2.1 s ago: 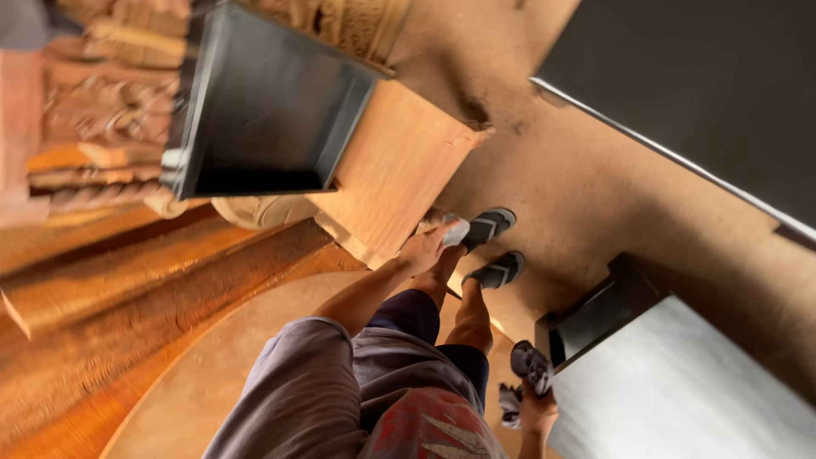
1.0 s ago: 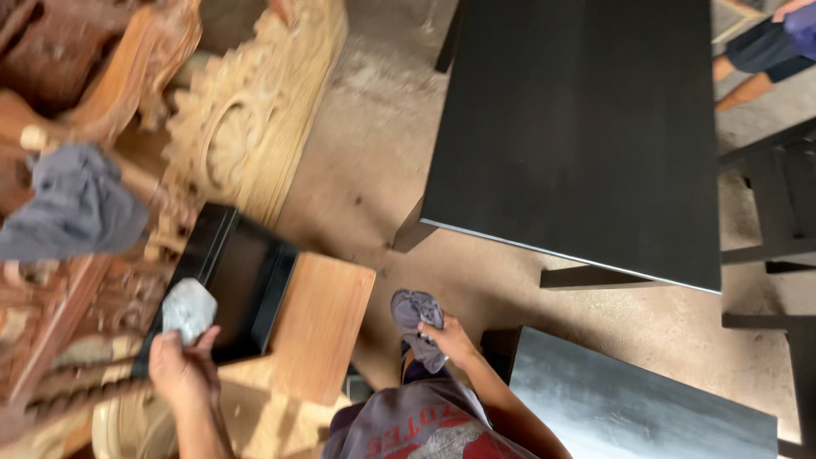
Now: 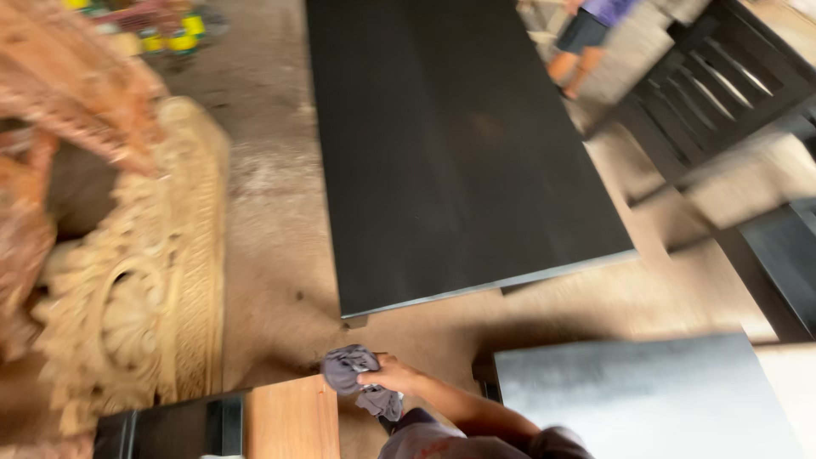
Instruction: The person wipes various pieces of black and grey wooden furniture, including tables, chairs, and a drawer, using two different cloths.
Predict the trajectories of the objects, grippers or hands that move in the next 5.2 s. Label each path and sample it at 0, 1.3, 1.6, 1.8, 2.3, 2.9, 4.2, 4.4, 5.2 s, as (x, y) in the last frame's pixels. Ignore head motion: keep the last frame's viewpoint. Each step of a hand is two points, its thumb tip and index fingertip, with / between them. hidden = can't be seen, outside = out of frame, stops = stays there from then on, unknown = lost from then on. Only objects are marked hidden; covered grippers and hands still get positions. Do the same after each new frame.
black wooden drawer: (172, 430) (172, 430) (172, 430) (172, 430) (172, 430) outside outside outside outside
large dark grey cloth: (358, 377) (337, 442) outside outside (363, 458) (205, 430) outside outside (311, 444)
right hand: (360, 375)/(356, 365) outside/(346, 432) outside outside outside/(382, 433) (240, 423)/(185, 434) outside outside (317, 441)/(312, 429)

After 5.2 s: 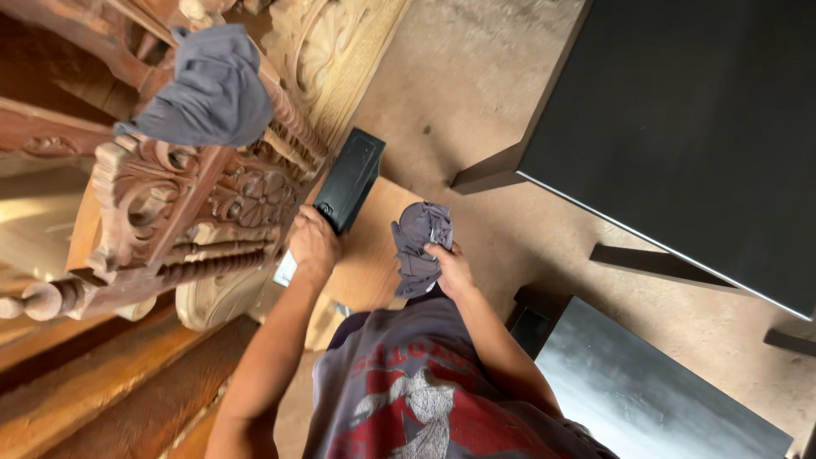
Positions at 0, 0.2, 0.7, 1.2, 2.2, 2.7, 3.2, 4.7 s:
black wooden drawer: (338, 194) (344, 193) (375, 192) (372, 169) (324, 213) (319, 224) (332, 222) (331, 240)
large dark grey cloth: (421, 245) (422, 236) (352, 197) (342, 179) (535, 298) (519, 308) (475, 228) (473, 258)
small light grey cloth: (286, 269) (276, 269) (327, 276) (327, 273) (310, 280) (262, 297) hidden hidden
left hand: (349, 234)/(301, 208) (340, 233)/(299, 215) (345, 235)/(293, 236) (344, 224)/(267, 223) (325, 246)/(281, 236) (327, 255)/(286, 233) (336, 239)/(299, 215) (327, 312)/(281, 302)
right hand: (429, 246)/(426, 235) (426, 238)/(421, 228) (342, 233)/(341, 211) (346, 208)/(348, 197) (522, 288)/(533, 287) (512, 302)/(517, 299) (478, 233)/(475, 222) (480, 262)/(477, 255)

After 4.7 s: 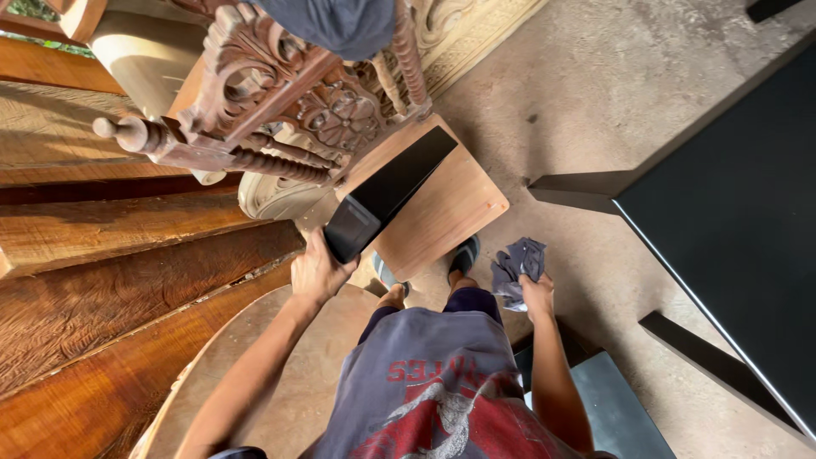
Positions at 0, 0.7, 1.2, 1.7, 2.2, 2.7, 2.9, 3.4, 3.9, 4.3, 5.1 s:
black wooden drawer: (386, 194) (419, 284) (399, 273) (392, 280) (383, 250) (383, 194) (383, 188) (384, 169) (378, 156) stops
large dark grey cloth: (518, 269) (566, 278) (454, 270) (547, 292) (555, 350) (533, 395) (508, 423) (516, 364) (412, 233) (441, 271) (439, 234)
small light grey cloth: hidden (374, 314) (338, 321) (361, 309) (351, 280) (349, 211) (356, 198) (353, 172) (348, 197) (343, 220) (386, 255)
left hand: (357, 258)/(321, 231) (380, 279)/(381, 306) (338, 288)/(350, 312) (364, 275)/(360, 309) (380, 255)/(329, 223) (379, 204)/(355, 152) (383, 192)/(364, 139) (381, 166)/(358, 129) (374, 156)/(363, 120) (347, 178)/(343, 178) (383, 232)/(385, 238)
right hand: (522, 276)/(523, 268) (567, 295)/(567, 283) (461, 306)/(457, 285) (547, 292)/(558, 284) (557, 346)/(562, 339) (532, 392)/(539, 387) (498, 411)/(501, 427) (509, 364)/(515, 369) (422, 252)/(426, 237) (440, 282)/(442, 268) (439, 237)/(439, 226)

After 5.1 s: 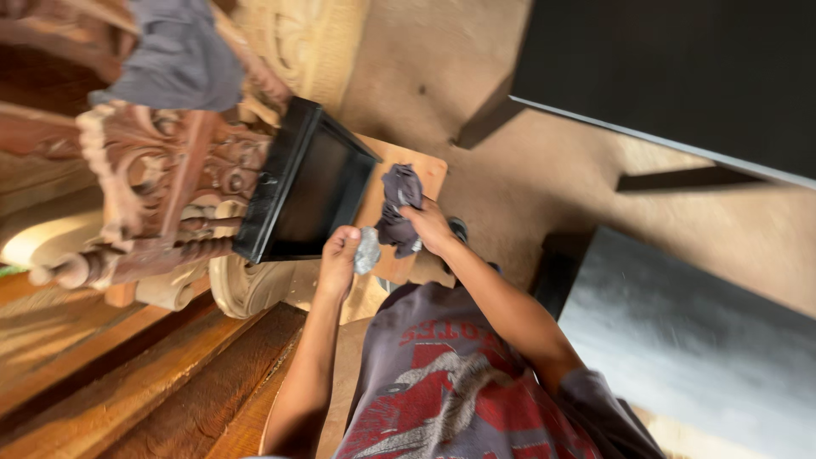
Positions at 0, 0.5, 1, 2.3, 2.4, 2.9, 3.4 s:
large dark grey cloth: (400, 208) (447, 170) (509, 104) outside outside outside outside
small light grey cloth: (367, 250) (403, 193) (448, 150) hidden hidden hidden hidden
left hand: (352, 231)/(357, 236) (390, 182)/(400, 190) (437, 121)/(439, 118) outside outside outside outside
right hand: (401, 209)/(397, 202) (459, 169)/(446, 165) (529, 96)/(504, 97) outside outside outside outside

